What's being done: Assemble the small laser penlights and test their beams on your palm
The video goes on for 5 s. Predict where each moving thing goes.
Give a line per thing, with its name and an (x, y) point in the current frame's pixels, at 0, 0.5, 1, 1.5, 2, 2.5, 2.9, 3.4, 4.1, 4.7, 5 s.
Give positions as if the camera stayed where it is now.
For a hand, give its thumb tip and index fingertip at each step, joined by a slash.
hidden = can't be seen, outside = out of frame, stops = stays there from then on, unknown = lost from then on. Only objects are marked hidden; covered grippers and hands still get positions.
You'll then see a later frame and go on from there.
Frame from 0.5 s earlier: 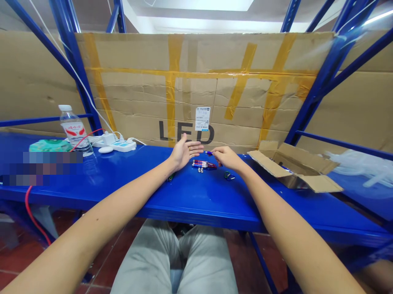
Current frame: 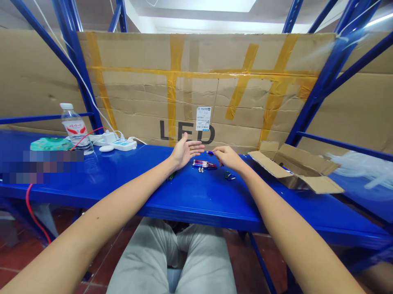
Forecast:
blue laser penlight: (211, 153) (213, 151) (213, 152) (214, 150) (206, 152) (206, 152) (205, 152) (203, 158) stops
left hand: (185, 132)/(203, 141) (186, 132)/(203, 143) (186, 133)/(202, 143) (186, 133)/(203, 145) (204, 153)/(205, 150) (202, 153)/(204, 152) (199, 152)/(202, 151) (197, 157)/(199, 156) (198, 159)/(199, 160) (174, 166)/(177, 164) (175, 168)/(176, 166)
right hand: (215, 153)/(210, 157) (216, 150)/(215, 157) (215, 151)/(215, 158) (216, 149)/(215, 156) (209, 152)/(210, 159) (211, 158)/(211, 150) (212, 154)/(212, 156) (212, 158)/(208, 159) (211, 160)/(207, 162) (199, 160)/(192, 161) (183, 174)/(172, 171)

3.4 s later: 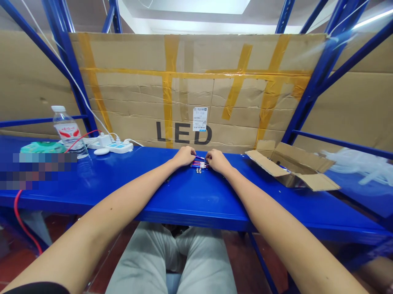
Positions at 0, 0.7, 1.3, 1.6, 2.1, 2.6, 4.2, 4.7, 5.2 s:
green laser penlight: (169, 178) (169, 178) (169, 178) (169, 178) (169, 177) (190, 166) hidden hidden hidden
left hand: (194, 157)/(197, 157) (195, 160)/(196, 161) (171, 168)/(174, 165) (173, 170)/(173, 168) (171, 170)/(173, 167) (180, 173)/(180, 167) unknown
right hand: (209, 159)/(206, 160) (208, 161)/(205, 163) (197, 161)/(190, 162) (180, 175)/(170, 173) (172, 175)/(171, 176) (196, 169)/(196, 167) unknown

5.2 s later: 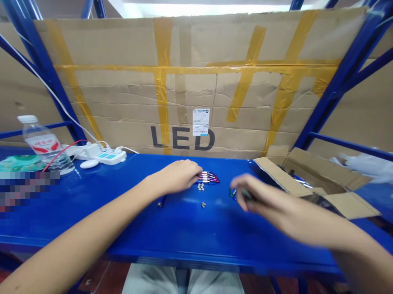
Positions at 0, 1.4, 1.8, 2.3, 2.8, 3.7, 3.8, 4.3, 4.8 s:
left hand: (199, 182)/(198, 184) (195, 187)/(196, 190) (192, 193)/(194, 193) (208, 179)/(212, 179) (203, 180)/(207, 182) (207, 179)/(210, 180) (209, 181)/(212, 181) (209, 181)/(214, 180) (206, 195)/(206, 197)

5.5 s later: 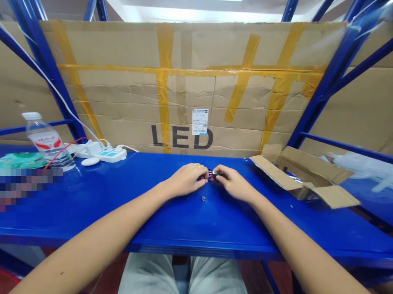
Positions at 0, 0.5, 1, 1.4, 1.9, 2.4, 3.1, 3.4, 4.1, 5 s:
small silver end cap: (203, 198) (203, 198) (203, 198) (205, 186) (207, 172) (209, 173) (210, 173) (210, 173) (210, 172) (212, 176)
left hand: (205, 181)/(206, 182) (208, 175)/(211, 175) (203, 187)/(208, 189) (206, 184)/(208, 187) (209, 173)/(209, 174) (211, 173)/(210, 174) (211, 173)/(210, 175) (211, 175)/(211, 177) stops
right hand: (216, 177)/(213, 178) (213, 179)/(211, 179) (215, 174)/(213, 176) (216, 173)/(212, 173) (211, 177)/(208, 173) (213, 173)/(210, 179) (214, 175)/(210, 177) (213, 175)/(212, 181) (212, 176)/(212, 180) (214, 186)/(216, 176)

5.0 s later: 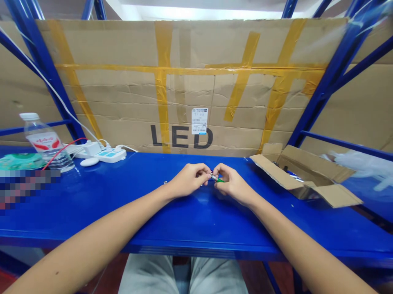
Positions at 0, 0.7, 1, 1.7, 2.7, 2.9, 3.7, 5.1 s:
right hand: (214, 186)/(216, 176) (215, 178)/(212, 177) (215, 178)/(213, 179) (214, 180)/(215, 184) (221, 188)/(221, 179) (216, 188)/(221, 179) (214, 182)/(218, 185) (216, 178)/(211, 180)

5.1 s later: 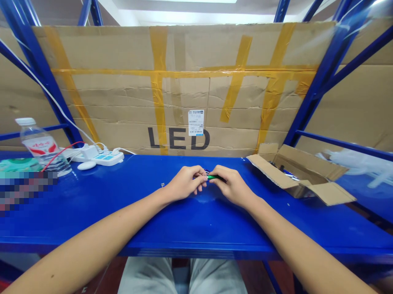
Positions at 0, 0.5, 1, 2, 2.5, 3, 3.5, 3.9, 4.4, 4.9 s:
green carabiner clip: hidden hidden hidden hidden hidden hidden (227, 187) (223, 185) (219, 184) (215, 183)
left hand: (208, 178)/(206, 181) (205, 181)/(204, 185) (204, 184)/(206, 188) (205, 182)/(206, 185) (207, 176)/(210, 177) (216, 193)/(214, 166) (212, 189)/(211, 166) (212, 189)/(211, 165) (211, 186)/(209, 162) (209, 184)/(209, 161)
right hand: (212, 179)/(207, 181) (209, 183)/(210, 186) (208, 182)/(211, 189) (207, 182)/(209, 187) (209, 175)/(212, 178) (208, 168)/(211, 174) (221, 164)/(224, 170) (223, 184)/(228, 186) (219, 185)/(222, 188) (215, 184)/(211, 178)

